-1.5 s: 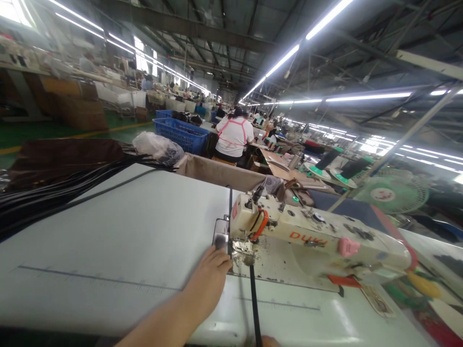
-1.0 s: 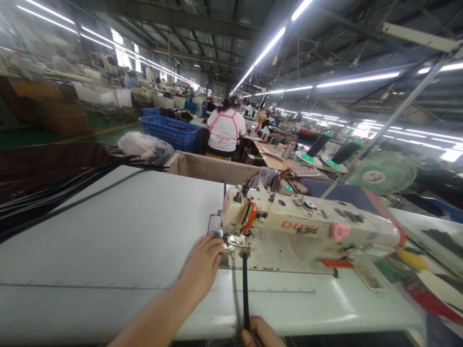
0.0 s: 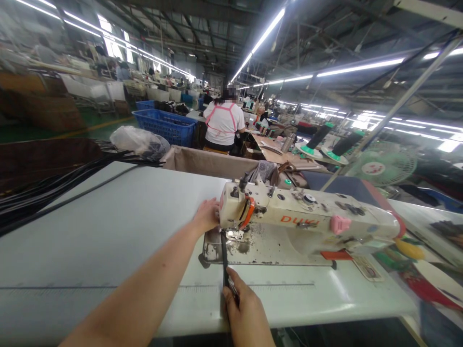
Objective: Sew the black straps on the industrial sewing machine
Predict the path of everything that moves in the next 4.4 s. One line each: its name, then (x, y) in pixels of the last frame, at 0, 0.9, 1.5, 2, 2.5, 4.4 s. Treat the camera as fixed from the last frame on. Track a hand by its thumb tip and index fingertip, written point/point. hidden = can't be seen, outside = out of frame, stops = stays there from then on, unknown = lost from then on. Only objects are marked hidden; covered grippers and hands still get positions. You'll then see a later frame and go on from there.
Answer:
black strap: (219, 207) (217, 192) (177, 200) (164, 212) (167, 217) (85, 191)
black strap: (225, 262) (225, 258) (223, 243) (223, 243) (223, 241) hidden
small thread snips: (233, 288) (235, 281) (204, 257) (191, 247) (217, 273) hidden
left hand: (220, 217)/(223, 208) (218, 207)/(217, 209) (188, 217)/(187, 219) (167, 247)/(167, 245) (156, 249)/(161, 256) outside
right hand: (229, 288)/(223, 266) (230, 275)/(227, 259) (207, 252)/(199, 266) (193, 237)/(187, 255) (221, 272)/(217, 257) unknown

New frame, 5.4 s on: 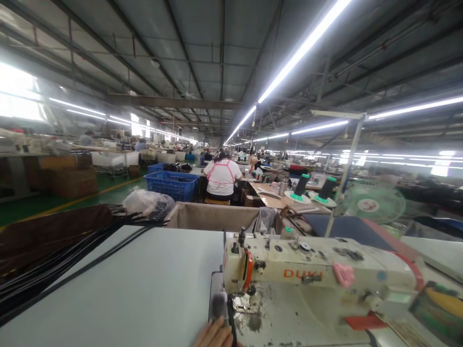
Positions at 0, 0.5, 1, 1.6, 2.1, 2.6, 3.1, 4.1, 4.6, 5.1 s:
black strap: hidden (233, 336) (232, 333) (229, 304) (226, 269) (225, 268) (222, 268) (202, 255) (198, 263) (199, 274)

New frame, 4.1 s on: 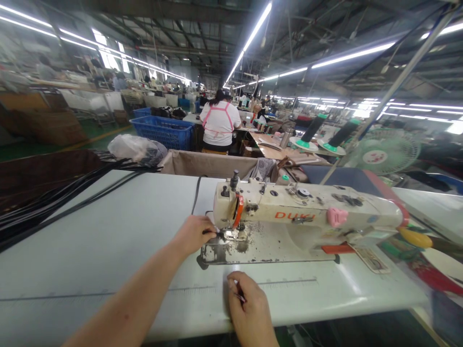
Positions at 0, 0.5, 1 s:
black strap: (196, 198) (191, 204) (193, 213)
left hand: (214, 233)/(216, 233) (211, 240)/(215, 240) (220, 256)/(221, 242)

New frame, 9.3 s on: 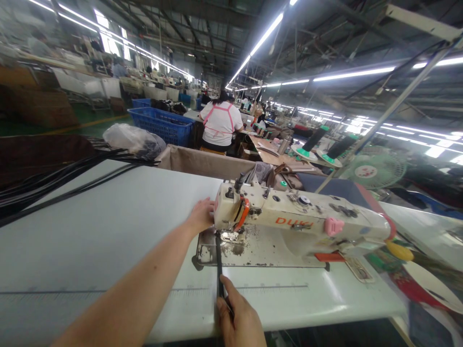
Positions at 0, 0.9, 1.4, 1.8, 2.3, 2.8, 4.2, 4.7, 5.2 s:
black strap: hidden hidden (194, 193) (168, 201) (151, 214) (162, 220) (79, 191) stops
black strap: (219, 262) (219, 259) (217, 252) (217, 252) (217, 252) (216, 240) hidden hidden hidden
small thread snips: (229, 305) (226, 290) (217, 285) (196, 263) (173, 254) hidden hidden hidden hidden
right hand: (222, 298)/(221, 275) (224, 288)/(221, 266) (210, 280)/(206, 281) (196, 255)/(189, 273) (177, 243)/(170, 262) (213, 271)/(212, 251) unknown

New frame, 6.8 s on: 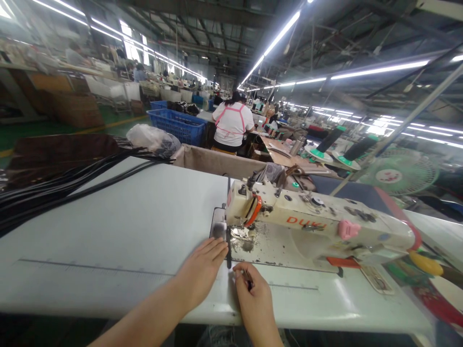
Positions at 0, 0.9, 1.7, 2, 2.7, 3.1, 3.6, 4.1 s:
black strap: (229, 241) (226, 206) (225, 204) (226, 197) (205, 192) (200, 197) (204, 205) (202, 208)
left hand: (216, 259)/(230, 248) (223, 250)/(229, 237) (225, 222)/(233, 220) (228, 220)/(237, 214) (220, 227)/(221, 229) (217, 233)/(220, 234) (219, 248)/(223, 243) (218, 250)/(223, 241)
right hand: (237, 270)/(232, 274) (236, 270)/(232, 275) (238, 272)/(232, 278) (238, 275)/(232, 279) (238, 278)/(232, 280) (238, 278)/(232, 280) stops

